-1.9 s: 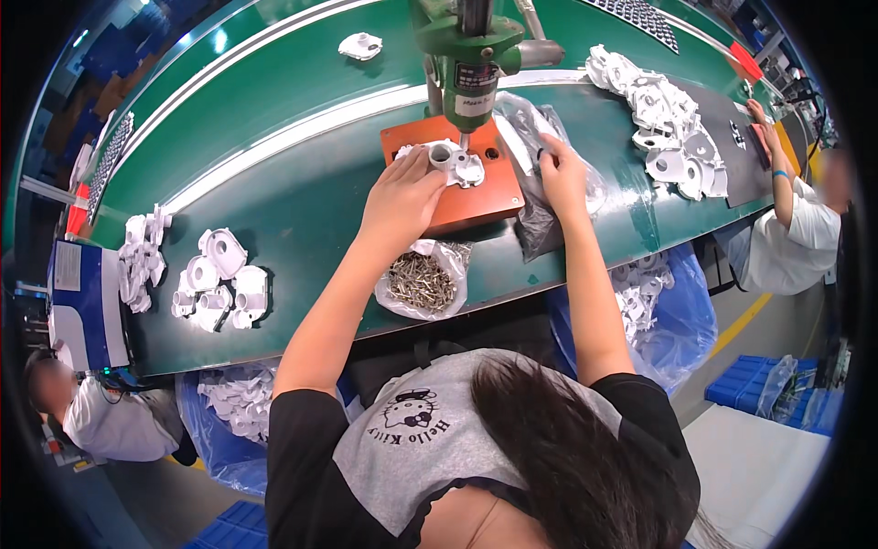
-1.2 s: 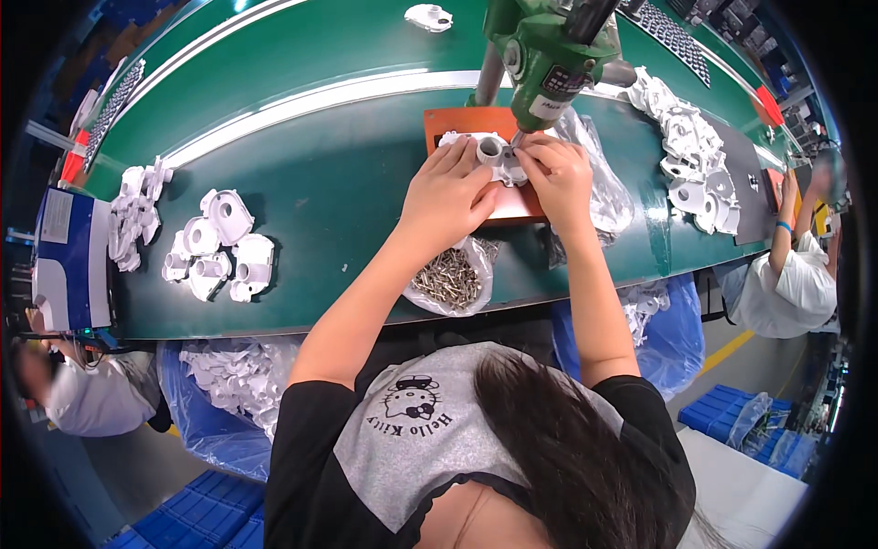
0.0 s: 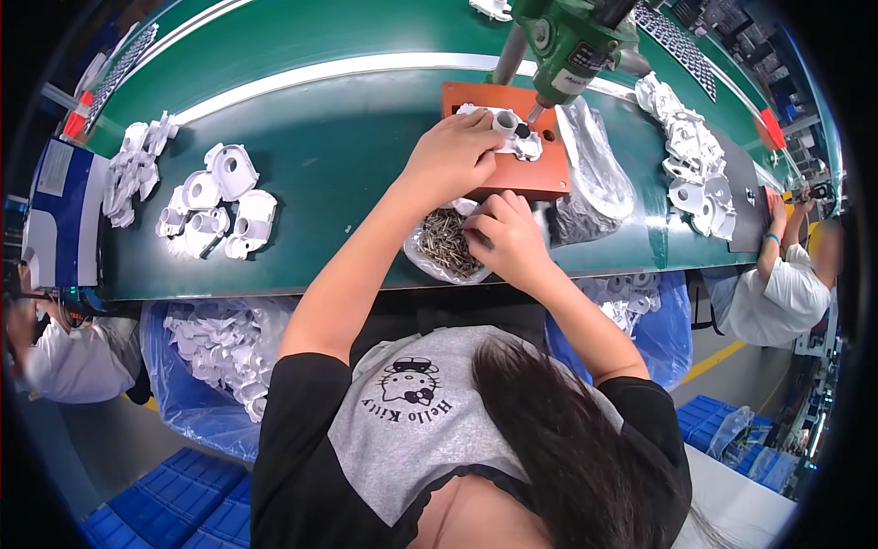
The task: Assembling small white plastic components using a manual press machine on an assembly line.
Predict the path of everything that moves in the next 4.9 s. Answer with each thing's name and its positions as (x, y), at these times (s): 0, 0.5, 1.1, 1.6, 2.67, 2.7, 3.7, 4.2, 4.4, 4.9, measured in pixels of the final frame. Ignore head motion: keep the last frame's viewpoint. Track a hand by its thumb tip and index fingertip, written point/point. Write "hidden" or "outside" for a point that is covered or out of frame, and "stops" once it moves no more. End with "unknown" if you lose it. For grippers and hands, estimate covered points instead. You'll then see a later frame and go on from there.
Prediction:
metal press lever with red grip: hidden hidden hidden hidden hidden hidden hidden (646, 15) (636, 21) (656, 165)
right hand: (474, 233)/(474, 225) (470, 235)/(470, 224) (534, 169)/(533, 170) (574, 133)/(572, 127) (568, 126)/(564, 115) (562, 124)/(557, 112) (530, 159)/(529, 139) outside unknown

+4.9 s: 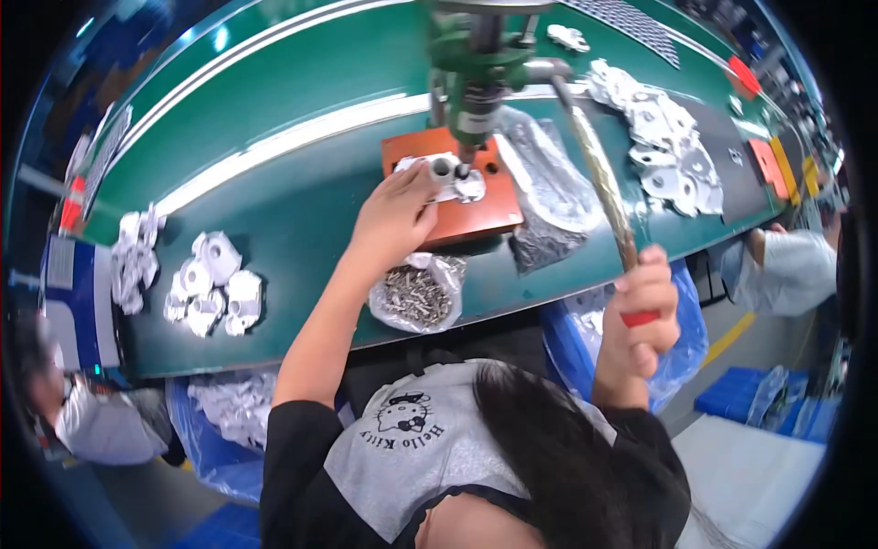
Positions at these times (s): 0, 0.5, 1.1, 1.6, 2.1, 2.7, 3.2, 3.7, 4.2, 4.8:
white plastic housing assembly: (446, 177) (446, 177) (310, 117) (296, 124) (286, 108) (379, 89) stops
white plastic housing shell: (243, 302) (243, 302) (243, 302) (254, 294) (293, 130) (380, 258) (398, 244) (423, 190) (448, 173) (445, 174)
white plastic cover plate: hidden hidden (666, 180) (687, 170) (629, 191) (417, 256) (423, 243) hidden hidden hidden
metal press lever with red grip: (599, 172) (519, 11) hidden hidden hidden hidden hidden (536, 28) stops
left hand: (432, 203)/(438, 182) (419, 183)/(418, 160) (311, 148)/(299, 134) (256, 288)/(250, 283) (274, 119)/(292, 122) (371, 208)/(401, 206) (382, 217)/(404, 210) (412, 225)/(407, 211) (443, 196)/(437, 187) (446, 202)/(443, 190)
right hand: (651, 353)/(635, 336) (590, 38)/(572, 23) (644, 199)/(653, 175) (679, 190)/(688, 184) (651, 196)/(654, 190) (435, 236)/(417, 191) (440, 232)/(433, 198) (537, 167)/(537, 151) (526, 171)/(530, 164) (511, 135)/(509, 123)

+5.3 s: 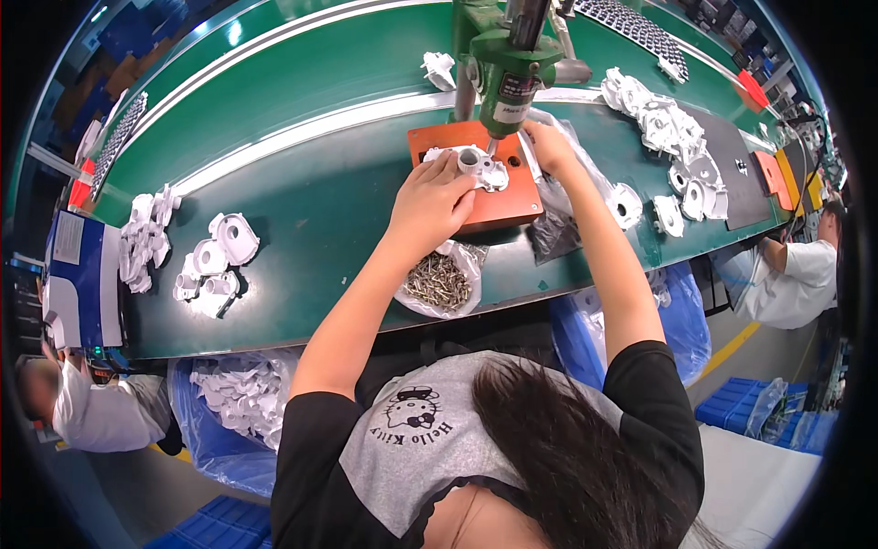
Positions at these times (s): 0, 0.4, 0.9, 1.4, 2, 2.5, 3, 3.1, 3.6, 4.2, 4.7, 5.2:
white plastic housing shell: (472, 165) (476, 164) (472, 159) (454, 166) (447, 173) (445, 175) (443, 169) (441, 168) (435, 158) (430, 168) (451, 172) (458, 164)
metal press lever with red grip: (562, 30) (562, 30) (562, 30) hidden hidden hidden hidden hidden hidden hidden (596, 13) (621, 145)
small black plastic piece: hidden (541, 131) (487, 162) (487, 162) stops
small metal pin: hidden hidden hidden hidden hidden (437, 248) (499, 152) (498, 153) (492, 154) hidden hidden hidden
right hand: (527, 136)/(518, 124) (540, 137)/(540, 127) (493, 168)/(495, 160) (485, 215)/(485, 201) (435, 263)/(431, 253) (449, 256)/(445, 244) (505, 149)/(504, 147) (502, 151)/(498, 151) (494, 156)/(496, 152) (493, 158)/(496, 138) outside (695, 307)/(677, 289)

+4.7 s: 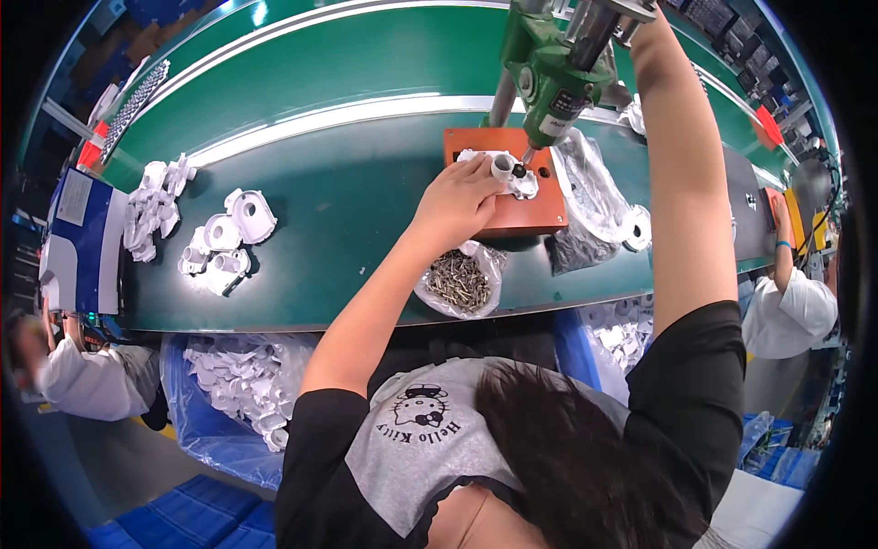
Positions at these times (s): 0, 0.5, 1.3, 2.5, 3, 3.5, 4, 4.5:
white plastic housing shell: (505, 172) (510, 165) (504, 190) (396, 60) stops
white plastic housing shell: (251, 215) (251, 215) (251, 215) (256, 202) (342, 200) (355, 212) (487, 251) (483, 264)
white plastic cover plate: (637, 228) (637, 228) (637, 228) (631, 219) (622, 236) (647, 221) (502, 239) (498, 264)
metal press lever with red grip: (624, 34) (650, 165) (603, 44) (597, 53) stops
left hand: (492, 197)/(501, 184) (476, 192)/(485, 179) (493, 169)/(490, 142) (244, 198)/(234, 189) (294, 191)/(315, 178) (355, 220)/(345, 195) (505, 288)/(486, 229) (516, 311)/(487, 238)
right hand: outside (702, 320)/(685, 303) (671, 12)/outside (630, 217)/(634, 222) (612, 254)/(623, 220) (635, 241)/(649, 208) (512, 249)/(503, 199) (515, 238)/(477, 229)

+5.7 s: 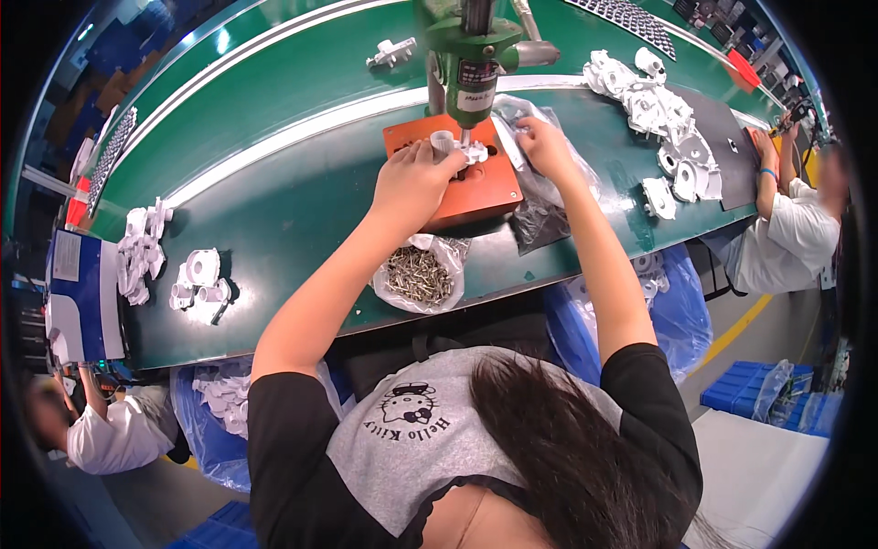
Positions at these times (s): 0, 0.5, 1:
small black plastic piece: hidden (519, 124) (465, 160)
left hand: (439, 171)/(447, 157) (443, 182)/(451, 166) (448, 192)/(454, 170)
right hand: (522, 131)/(521, 121) (526, 126)/(517, 115) (474, 164)/(472, 154)

